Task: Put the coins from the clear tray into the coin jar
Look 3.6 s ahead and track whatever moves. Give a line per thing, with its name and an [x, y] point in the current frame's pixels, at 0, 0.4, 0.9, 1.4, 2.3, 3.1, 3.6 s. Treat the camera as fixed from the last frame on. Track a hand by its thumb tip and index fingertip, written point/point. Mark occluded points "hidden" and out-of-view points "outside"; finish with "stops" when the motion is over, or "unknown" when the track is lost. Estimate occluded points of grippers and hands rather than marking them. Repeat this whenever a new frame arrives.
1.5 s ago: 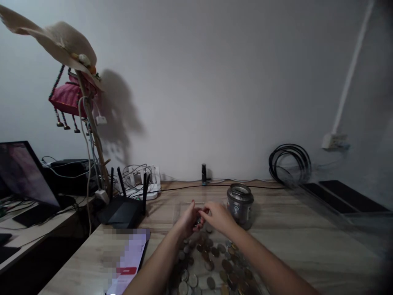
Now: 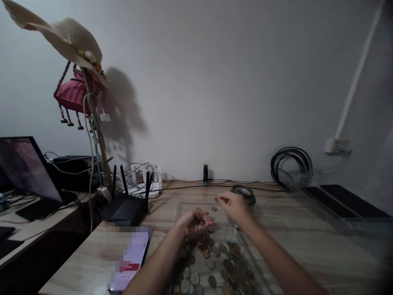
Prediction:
left hand: [204, 218]/[208, 213] [204, 218]/[205, 210] [198, 206]/[205, 211] [201, 209]/[206, 210] [199, 205]/[205, 210] [201, 209]/[207, 211] [196, 205]/[200, 205]
right hand: [220, 197]/[218, 198] [242, 189]/[243, 190] [204, 218]/[204, 219] [244, 188]/[244, 191] [206, 216]/[203, 218] [242, 188]/[245, 190] [234, 185]/[235, 186]

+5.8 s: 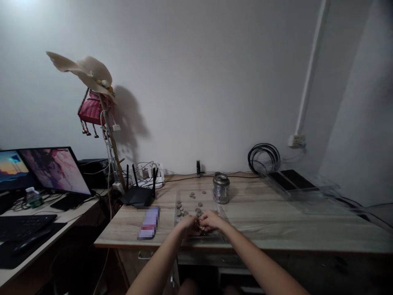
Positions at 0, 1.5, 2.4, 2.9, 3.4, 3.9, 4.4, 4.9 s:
handful of coins: [200, 227] [199, 212] [201, 211] [200, 216] [198, 214] [198, 212] [199, 218] [196, 216]
right hand: [201, 224]/[202, 227] [200, 209]/[197, 210] [219, 172]/[219, 172] [208, 186]/[206, 187] [221, 174]/[221, 173] [199, 205]/[198, 206] [222, 175]/[221, 174] [196, 213]/[195, 213]

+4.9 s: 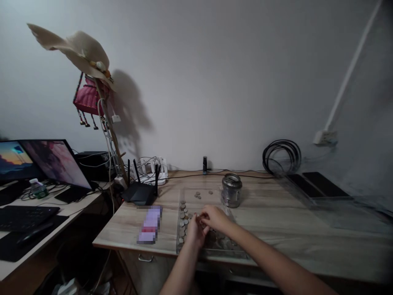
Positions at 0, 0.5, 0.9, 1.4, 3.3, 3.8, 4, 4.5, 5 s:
handful of coins: hidden hidden hidden hidden [204, 235] [201, 235] [201, 239] [200, 227] [203, 226]
left hand: [198, 213]/[202, 214] [197, 212]/[205, 213] [190, 209]/[198, 208] [201, 212]/[206, 210] unknown
right hand: [202, 221]/[201, 219] [233, 175]/[233, 176] [208, 206]/[207, 206] [226, 177]/[225, 178] [204, 242]/[207, 241] [203, 248]/[204, 246] [206, 251]/[205, 249] [199, 215]/[201, 223] [203, 213]/[206, 222]

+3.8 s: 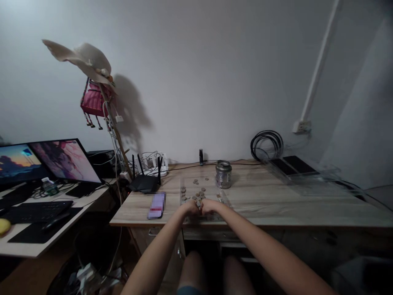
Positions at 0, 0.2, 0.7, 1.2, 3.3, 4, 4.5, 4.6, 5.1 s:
handful of coins: [200, 207] [200, 210] [199, 202] [201, 201] hidden [195, 200] [191, 200] [191, 201] [194, 201]
left hand: [199, 216]/[200, 214] [198, 216]/[199, 215] [199, 195]/[201, 195] [200, 193]/[203, 193] unknown
right hand: [202, 216]/[203, 216] [204, 218]/[203, 217] [197, 192]/[199, 198] [200, 191]/[204, 198] [221, 162]/[221, 162] [223, 161]/[223, 162] [202, 188]/[200, 191] [197, 198]/[196, 203] [198, 199]/[199, 204]

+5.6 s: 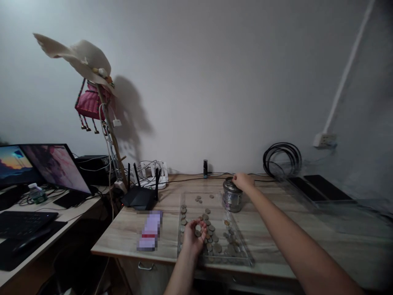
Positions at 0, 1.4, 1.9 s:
left hand: [196, 220]/[198, 219] [188, 216]/[195, 214] [189, 215]/[196, 214]
right hand: [234, 179]/[235, 180] [206, 203]/[205, 203] [213, 200]/[208, 199]

